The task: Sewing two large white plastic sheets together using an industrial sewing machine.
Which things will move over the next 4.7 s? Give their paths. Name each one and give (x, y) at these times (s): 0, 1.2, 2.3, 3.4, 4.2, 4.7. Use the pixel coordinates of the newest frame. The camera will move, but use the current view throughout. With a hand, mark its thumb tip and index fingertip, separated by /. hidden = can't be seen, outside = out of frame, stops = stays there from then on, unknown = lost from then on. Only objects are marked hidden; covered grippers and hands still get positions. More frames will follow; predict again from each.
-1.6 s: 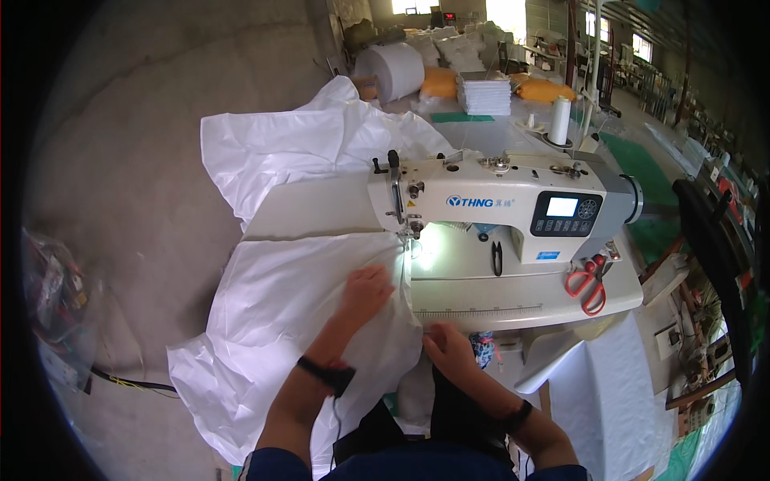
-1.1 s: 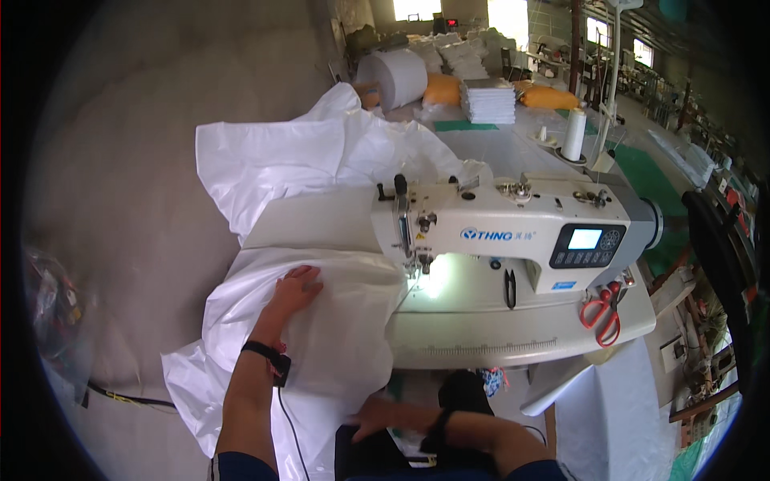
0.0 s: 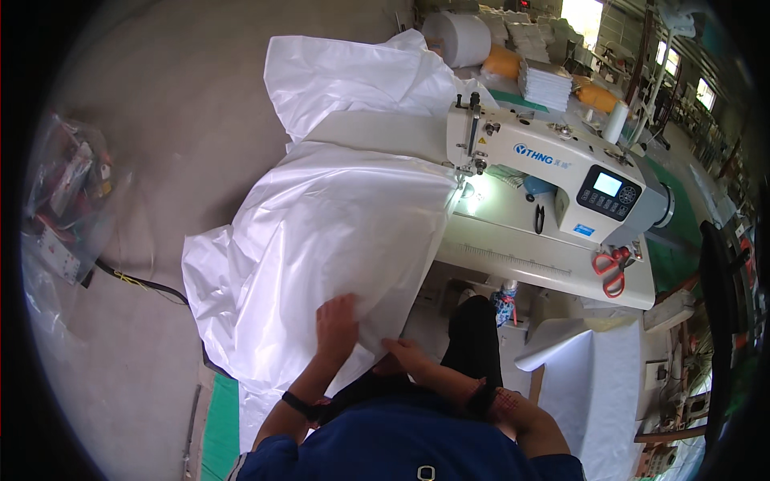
large white plastic sheets: (319, 265) (313, 250) (327, 262) (324, 257) (330, 258) (334, 244)
left hand: (353, 317)/(351, 295) (279, 311)/(270, 295) (396, 329)/(390, 328) (385, 347)/(383, 345) (412, 327)/(406, 326) (430, 294)/(424, 296)
right hand: (383, 340)/(376, 349) (337, 304)/(335, 308) (383, 341)/(383, 339) (393, 306)/(396, 296) (445, 254)/(456, 237) (440, 253)/(454, 236)

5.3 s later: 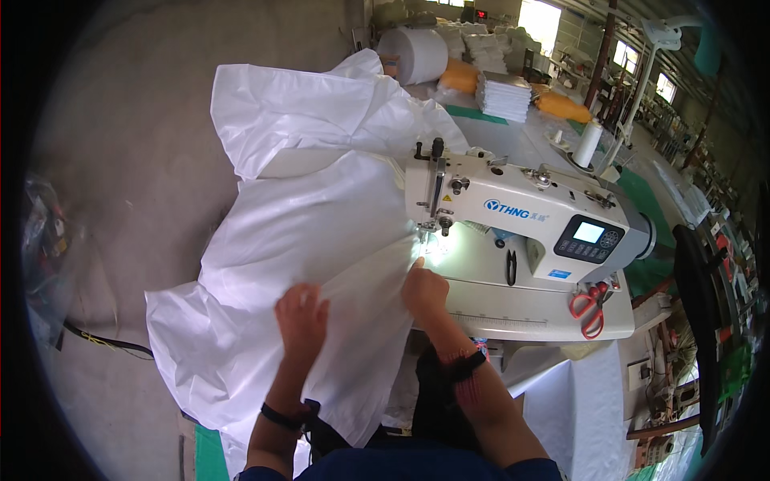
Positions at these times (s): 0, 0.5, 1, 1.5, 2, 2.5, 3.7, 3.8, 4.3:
large white plastic sheets: (295, 295) (295, 281) (280, 276) (274, 222) (264, 256) (253, 289) (249, 312) (247, 311) (262, 309)
left hand: (324, 305)/(315, 289) (294, 281)/(284, 263) (261, 314)/(245, 291) (273, 245)/(275, 222) (240, 260)/(244, 250) (317, 335)/(308, 306) (199, 293)/(198, 307) (200, 301)/(195, 308) (279, 343)/(281, 333)
right hand: (414, 276)/(422, 262) (406, 351)/(402, 360) (338, 314)/(338, 298) (303, 240)/(305, 227) (339, 314)/(334, 287) (377, 379)/(371, 377) (351, 292)/(344, 291) (361, 281)/(354, 281) (286, 397)/(287, 392)

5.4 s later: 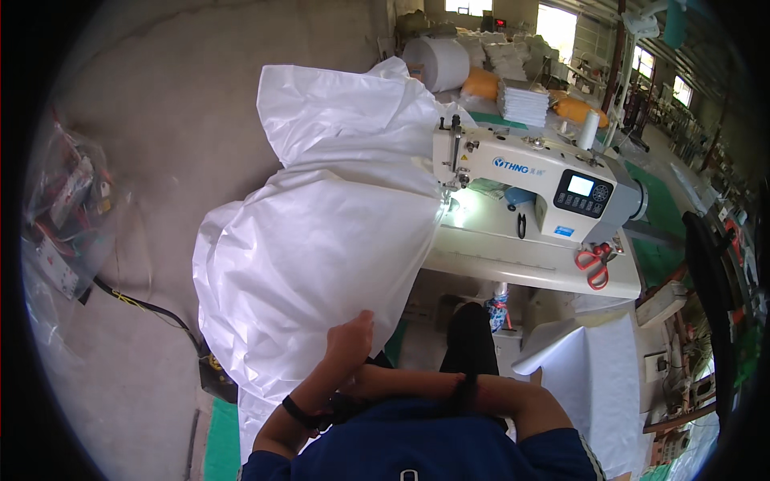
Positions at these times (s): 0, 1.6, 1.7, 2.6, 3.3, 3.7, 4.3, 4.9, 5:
large white plastic sheets: (313, 265) (328, 258) (328, 257) (332, 234) (338, 223) (342, 223) (330, 233) stops
left hand: (377, 326)/(367, 318) (409, 343)/(405, 344) (411, 341)/(407, 343) (387, 267)/(383, 256) (363, 210)/(359, 199) unknown
right hand: (338, 386)/(341, 388) (436, 265)/(442, 251) (436, 267)/(444, 251) (436, 265)/(446, 248) (441, 229)/(449, 218) (444, 226)/(450, 219) (413, 287)/(415, 290) (400, 277)/(396, 282) (395, 280)/(390, 283)

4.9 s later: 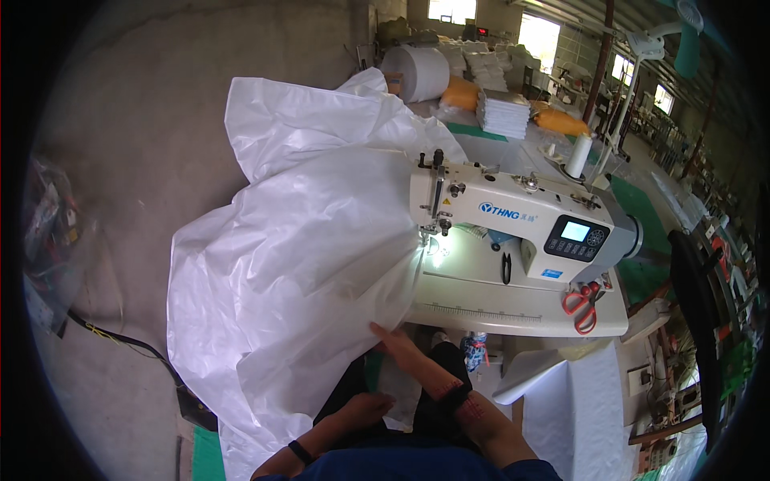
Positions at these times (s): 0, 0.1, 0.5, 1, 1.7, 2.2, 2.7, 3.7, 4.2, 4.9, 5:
large white plastic sheets: (295, 279) (296, 277) (292, 283) (254, 290) (268, 301) (277, 294) (280, 302) (282, 297) (282, 306) stops
left hand: (391, 407)/(394, 403) (392, 404)/(395, 400) (386, 371)/(390, 367) (380, 340)/(381, 332) (368, 366)/(367, 351) (368, 383)/(368, 363) (370, 416)/(374, 395) (298, 373)/(299, 360) (237, 322)/(246, 318) (337, 352)/(339, 336) (337, 347)/(336, 341)
right hand: (375, 323)/(371, 325) (371, 327)/(365, 326) (325, 371)/(318, 358) (317, 359)/(305, 339) (429, 404)/(427, 395) (345, 421)/(334, 421) (367, 356)/(364, 356) (387, 407)/(385, 407) (380, 302)/(375, 297) (363, 406)/(354, 399) (370, 370)/(361, 369)

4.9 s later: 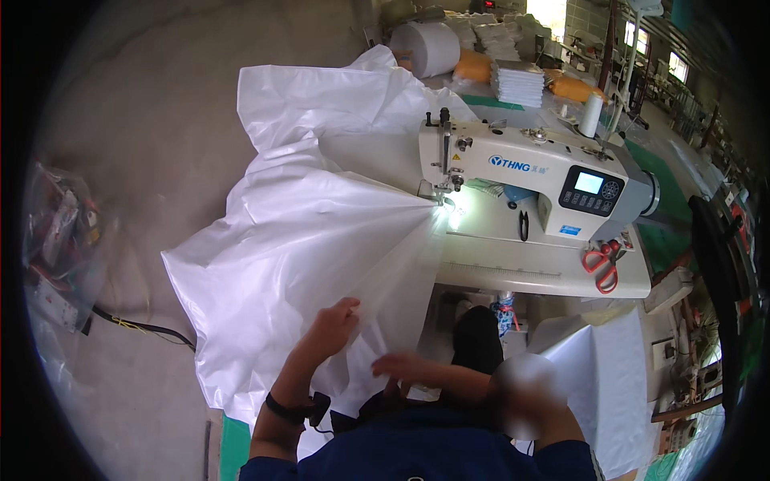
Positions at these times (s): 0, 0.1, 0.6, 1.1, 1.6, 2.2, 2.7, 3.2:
left hand: (352, 318)/(354, 303) (352, 312)/(351, 307) (367, 314)/(365, 304) (404, 321)/(393, 316) (399, 337)/(401, 331) (367, 282)/(363, 260) (427, 218)/(428, 216) (432, 221)/(434, 217)
right hand: (380, 372)/(372, 367) (386, 335)/(379, 336) (401, 312)/(395, 317) (381, 338)/(379, 346) (412, 312)/(414, 307) (403, 313)/(399, 319) (406, 314)/(403, 323) (444, 214)/(453, 216)

